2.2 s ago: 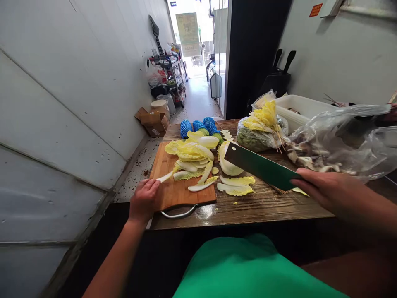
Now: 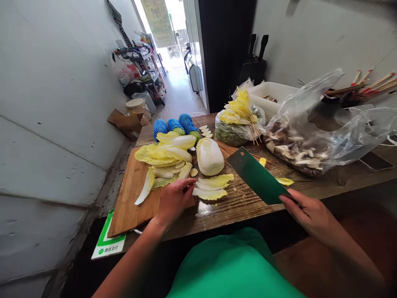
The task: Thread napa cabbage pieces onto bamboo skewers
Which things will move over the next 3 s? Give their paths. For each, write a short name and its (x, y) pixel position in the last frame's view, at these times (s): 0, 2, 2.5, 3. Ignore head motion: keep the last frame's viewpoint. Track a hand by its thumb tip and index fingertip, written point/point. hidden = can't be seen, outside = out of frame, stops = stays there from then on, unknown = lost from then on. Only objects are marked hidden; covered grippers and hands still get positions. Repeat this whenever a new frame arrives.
cleaver: (257, 175) (250, 179) (249, 178) (248, 176)
curved cabbage leaf half: (190, 181) (126, 194) (131, 189) (128, 189)
left hand: (195, 185)/(197, 182) (132, 213)/(141, 202) (131, 213)/(139, 202) (150, 207)/(151, 198)
right hand: (282, 201)/(290, 210) (271, 205)/(269, 202) unknown

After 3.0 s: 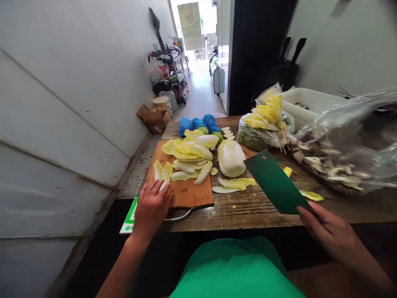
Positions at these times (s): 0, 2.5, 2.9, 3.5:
cleaver: (274, 182) hidden (274, 181) (284, 186)
long cabbage leaf strip: (237, 183) (146, 177) (197, 182) (240, 186)
left hand: (175, 194)/(176, 186) (148, 194)/(149, 188) (176, 209)/(184, 201) (218, 187)/(227, 181)

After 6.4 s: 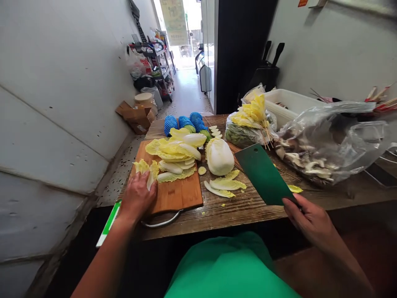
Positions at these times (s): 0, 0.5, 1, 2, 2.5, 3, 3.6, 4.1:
cleaver: (264, 175) (261, 178) (262, 180) (259, 183) (259, 181) (260, 179) (272, 179) (260, 178)
broad pale green cabbage leaf: (176, 175) (176, 175) (176, 175) (195, 202) (156, 187) (154, 182) (228, 182) (228, 182)
left hand: (157, 182)/(151, 171) (157, 175)/(153, 159) (193, 158)/(197, 155) (174, 211)/(177, 197) (154, 207)/(153, 199) (145, 203)/(143, 195) (202, 178)/(203, 172) (177, 167)/(180, 152)
right hand: (283, 204)/(287, 213) (280, 206)/(280, 210) (280, 209)/(279, 210) (278, 212)/(281, 214) unknown

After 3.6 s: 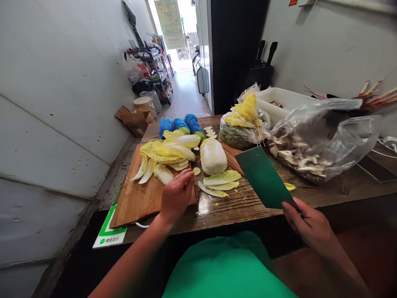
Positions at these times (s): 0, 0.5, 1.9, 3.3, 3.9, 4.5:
cleaver: (264, 177) (252, 177) (185, 185) (156, 193) (155, 192) (171, 190)
yellow-edged cabbage leaf: hidden hidden (158, 203) (167, 198) (168, 200) (170, 201)
left hand: (193, 178)/(195, 173) (170, 168)/(173, 154) (148, 212)/(137, 198) (154, 214)/(158, 206) stops
right hand: (283, 207)/(288, 218) (270, 204)/(271, 209) (212, 198)/(219, 204) (184, 186)/(184, 187) (183, 183)/(184, 185) (197, 182)/(199, 186)

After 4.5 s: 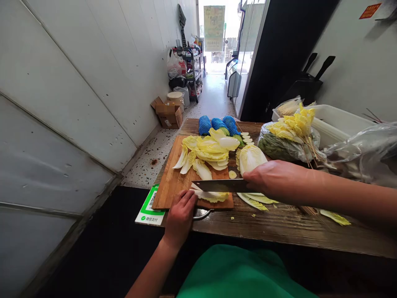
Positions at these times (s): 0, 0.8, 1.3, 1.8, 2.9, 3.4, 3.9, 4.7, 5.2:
cleaver: (222, 185) (257, 193) (279, 198) (279, 213) (308, 205) hidden hidden (199, 188) (200, 186)
yellow-edged cabbage leaf: (211, 195) (208, 195) (192, 180) (170, 151) (180, 156) stops
yellow-edged cabbage leaf half: hidden (217, 188) (217, 188) (217, 188) (226, 185) (269, 189) (260, 187) stops
small cabbage leaf: (202, 170) (202, 170) (202, 170) (202, 170) (202, 170) (202, 170) (200, 164) (196, 200) (199, 194)
left hand: (195, 203)/(200, 196) (195, 201)/(200, 197) (184, 201)/(184, 195) (168, 169)/(170, 161) (214, 193)/(216, 191) (260, 195)/(261, 195) (206, 176)/(210, 167) (176, 210)/(182, 201) (188, 202)/(192, 196)

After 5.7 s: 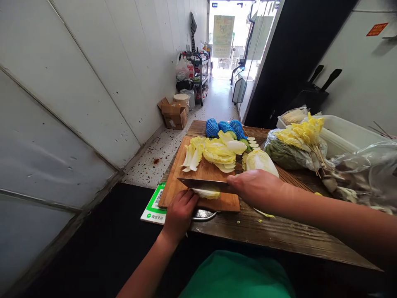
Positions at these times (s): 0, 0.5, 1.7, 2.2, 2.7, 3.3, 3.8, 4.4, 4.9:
cleaver: (206, 185) (211, 184) hidden (335, 204) (336, 199) (328, 200) (247, 183) (216, 171) (211, 182)
small cabbage leaf: (207, 194) (211, 195) (231, 192) (272, 203) (279, 197) (279, 197) hidden hidden hidden
thick white cabbage leaf: (235, 147) (235, 147) (235, 147) (235, 147) (235, 147) (245, 135) (225, 156) (200, 180) (213, 194)
left hand: (195, 201)/(200, 196) (199, 201)/(203, 196) (210, 191)/(225, 185) (249, 206)/(254, 202) (255, 168)/(256, 166) (246, 147)/(245, 135) unknown

